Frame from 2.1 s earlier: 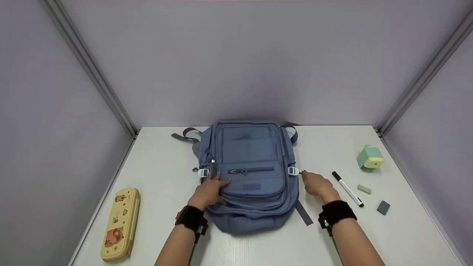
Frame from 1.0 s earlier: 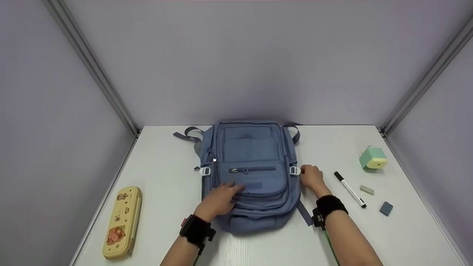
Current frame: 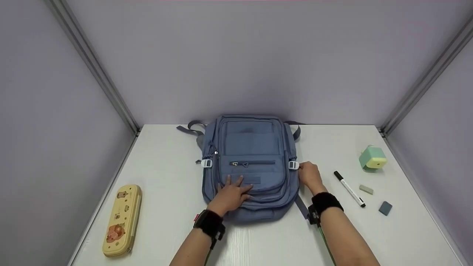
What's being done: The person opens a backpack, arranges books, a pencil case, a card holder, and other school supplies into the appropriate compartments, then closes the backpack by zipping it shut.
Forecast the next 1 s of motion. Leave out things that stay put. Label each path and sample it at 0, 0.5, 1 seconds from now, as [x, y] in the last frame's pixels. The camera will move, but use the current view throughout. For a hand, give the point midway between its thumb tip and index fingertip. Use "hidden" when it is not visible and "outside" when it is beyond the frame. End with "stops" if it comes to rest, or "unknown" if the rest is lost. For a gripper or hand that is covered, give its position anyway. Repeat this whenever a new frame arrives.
right hand: [298, 169] [302, 181] [303, 191]

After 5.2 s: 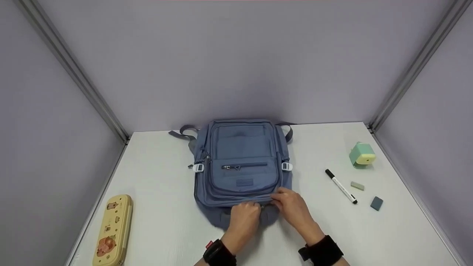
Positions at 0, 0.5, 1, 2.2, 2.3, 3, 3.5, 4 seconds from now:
left hand: [253, 212] [236, 215] [227, 218] [207, 212] [206, 211] [196, 195] [194, 184] [195, 179]
right hand: [271, 200] [280, 198] [284, 200] [251, 206] [251, 206] [252, 209] stops

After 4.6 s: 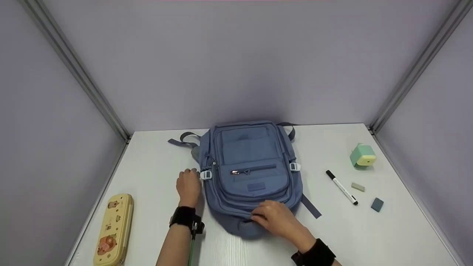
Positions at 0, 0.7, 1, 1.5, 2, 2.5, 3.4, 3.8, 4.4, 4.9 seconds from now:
left hand: [196, 174] [234, 193] [233, 196] [209, 170] [203, 164] [211, 161] [209, 170] [210, 172] [211, 183] [210, 192]
right hand: [251, 218] [267, 193] [265, 199] stops

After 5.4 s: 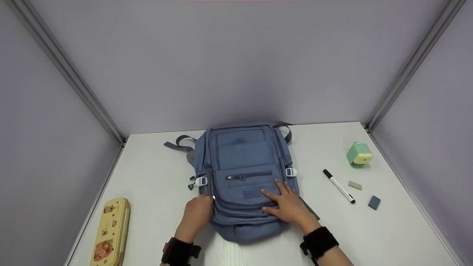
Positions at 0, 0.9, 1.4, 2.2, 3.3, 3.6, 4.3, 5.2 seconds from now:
left hand: [208, 204] [223, 223] [227, 217] [224, 213] [229, 213] [228, 215] [250, 212] [249, 217]

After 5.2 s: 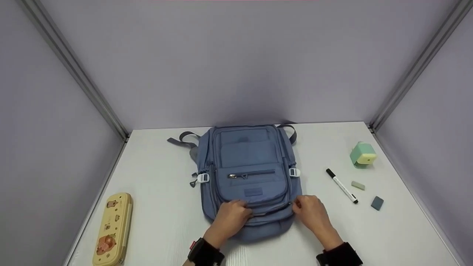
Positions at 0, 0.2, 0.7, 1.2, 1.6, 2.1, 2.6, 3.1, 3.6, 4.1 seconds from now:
left hand: [251, 215] [250, 215] [249, 216] [249, 216] [250, 217] [249, 217] [239, 205] [239, 197] [230, 198] [231, 196]
right hand: [295, 206] [295, 201] [296, 189] [294, 171] [291, 160] [286, 159] [259, 202] [264, 196] [266, 195] [272, 192]

